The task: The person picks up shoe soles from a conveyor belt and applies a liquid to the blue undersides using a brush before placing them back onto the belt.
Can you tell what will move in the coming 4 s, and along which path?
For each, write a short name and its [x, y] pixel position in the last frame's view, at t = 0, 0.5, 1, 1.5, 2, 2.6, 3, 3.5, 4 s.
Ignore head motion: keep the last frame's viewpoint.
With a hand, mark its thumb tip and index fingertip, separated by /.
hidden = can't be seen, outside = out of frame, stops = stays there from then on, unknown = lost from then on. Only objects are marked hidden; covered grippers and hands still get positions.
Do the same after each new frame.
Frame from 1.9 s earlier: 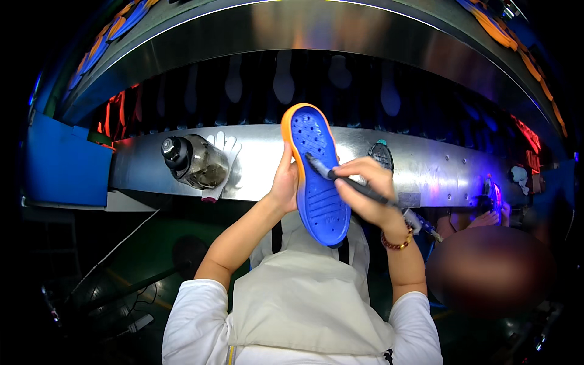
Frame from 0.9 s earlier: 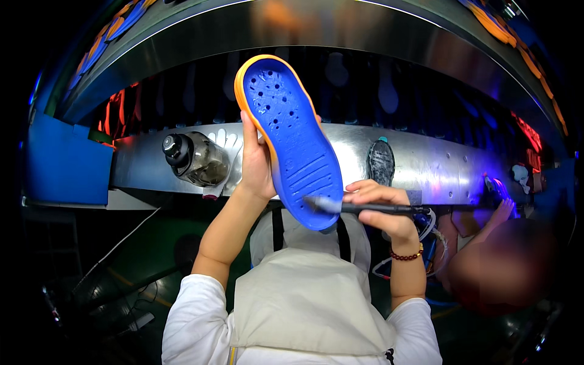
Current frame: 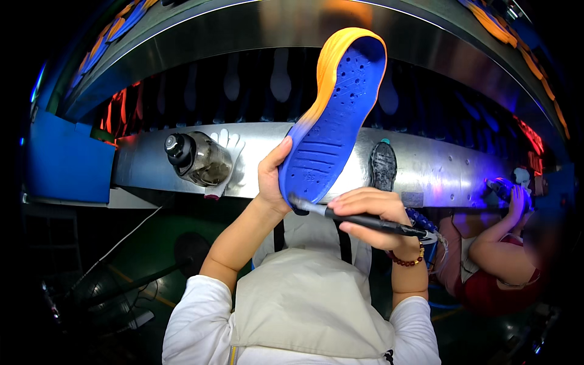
blue and orange shoe sole: [332, 123] [358, 165] [340, 193] [341, 174] [331, 132] outside stops
black-handled brush with feed tube: [356, 219] [366, 217] [384, 234] [370, 194] [375, 202] [392, 191] [378, 185] [372, 183] [380, 187]
left hand: [285, 136]/[321, 126] [316, 148]/[344, 158] [321, 173]/[330, 187] [310, 155]/[332, 162] [286, 124]/[316, 123] outside outside outside outside
right hand: [349, 220]/[344, 206] [355, 231]/[348, 218] [376, 236]/[365, 226] [370, 199]/[361, 185] [376, 198]/[370, 182] [393, 188]/[387, 181] [382, 183]/[375, 179] [375, 178]/[368, 174] [378, 181]/[372, 179]

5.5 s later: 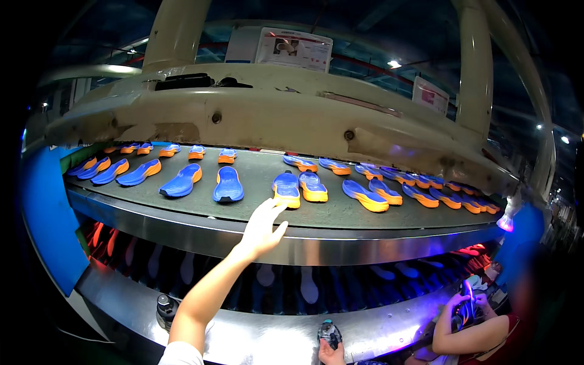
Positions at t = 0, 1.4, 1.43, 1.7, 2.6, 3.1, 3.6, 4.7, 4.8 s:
black-handled brush with feed tube: [328, 339] [342, 345] stops
right hand: [324, 335]/[327, 329] [487, 359]/[510, 308] [488, 360]/[511, 308] [493, 362]/[516, 309] [489, 351]/[506, 304] [477, 364]/[502, 319] outside/[488, 338] outside outside

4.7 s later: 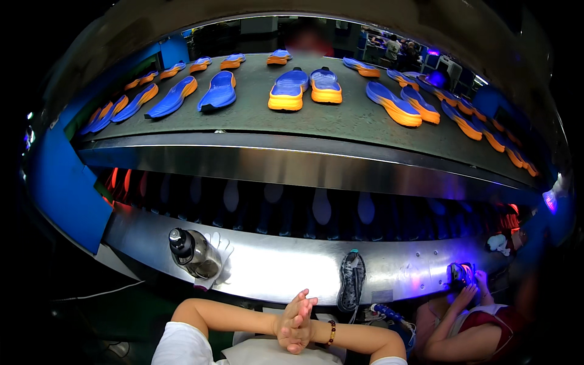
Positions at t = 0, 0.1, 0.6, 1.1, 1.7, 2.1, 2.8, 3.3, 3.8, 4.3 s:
left hand: [290, 349]/[300, 322] [293, 348]/[303, 322] [293, 355]/[303, 334] [291, 324]/[305, 325] [312, 293]/[327, 311] [322, 253]/[345, 261] [330, 161]/[347, 128] [335, 153]/[349, 118] [333, 149]/[336, 131] [341, 157]/[342, 135]
right hand: [287, 348]/[276, 329] [289, 348]/[274, 331] [289, 348]/[280, 337] [274, 325]/[266, 322] [307, 292]/[290, 297] [322, 251]/[294, 266] [336, 165]/[323, 157] [339, 164]/[341, 142] [342, 162]/[350, 138] [346, 166]/[357, 140]

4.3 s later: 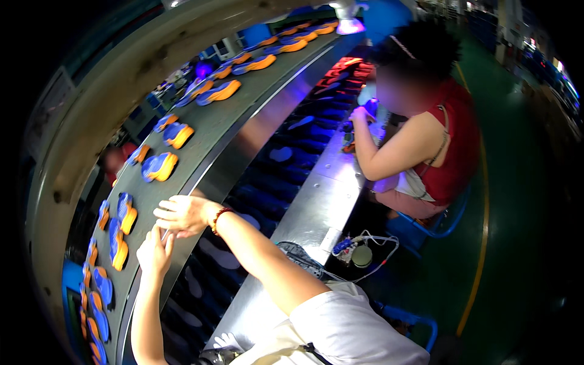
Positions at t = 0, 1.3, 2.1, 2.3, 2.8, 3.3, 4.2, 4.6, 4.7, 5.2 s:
blue and orange shoe sole: [118, 244] [118, 244] [118, 244] [118, 244] [118, 244] [118, 244] [120, 217] [154, 178] [154, 183] [189, 279]
blue and orange shoe sole: [126, 213] [126, 213] [126, 213] [126, 213] [126, 213] [126, 213] [135, 198] [170, 158] stops
blue and orange shoe sole: [160, 167] [160, 167] [160, 167] [160, 167] [160, 167] [160, 167] [160, 167] [191, 137] stops
blue and orange shoe sole: [179, 135] [179, 135] [179, 135] [179, 135] [179, 135] [179, 135] [179, 135] [205, 110] stops
left hand: [172, 235]/[159, 224] [170, 233]/[159, 230] [167, 223]/[161, 229] [161, 227]/[159, 233] [160, 224]/[161, 231] [150, 222]/[139, 217] [137, 220]/[134, 204] [170, 181]/[165, 167] [169, 192]/[161, 183] [233, 316]/[229, 314]
right hand: [178, 236]/[160, 221] [176, 227]/[174, 213] [177, 218]/[173, 206] [175, 218]/[171, 209] [175, 216]/[171, 208] [176, 217]/[172, 206] [177, 220]/[172, 208] [178, 216]/[173, 205] [179, 216]/[174, 203] [179, 217]/[178, 209]

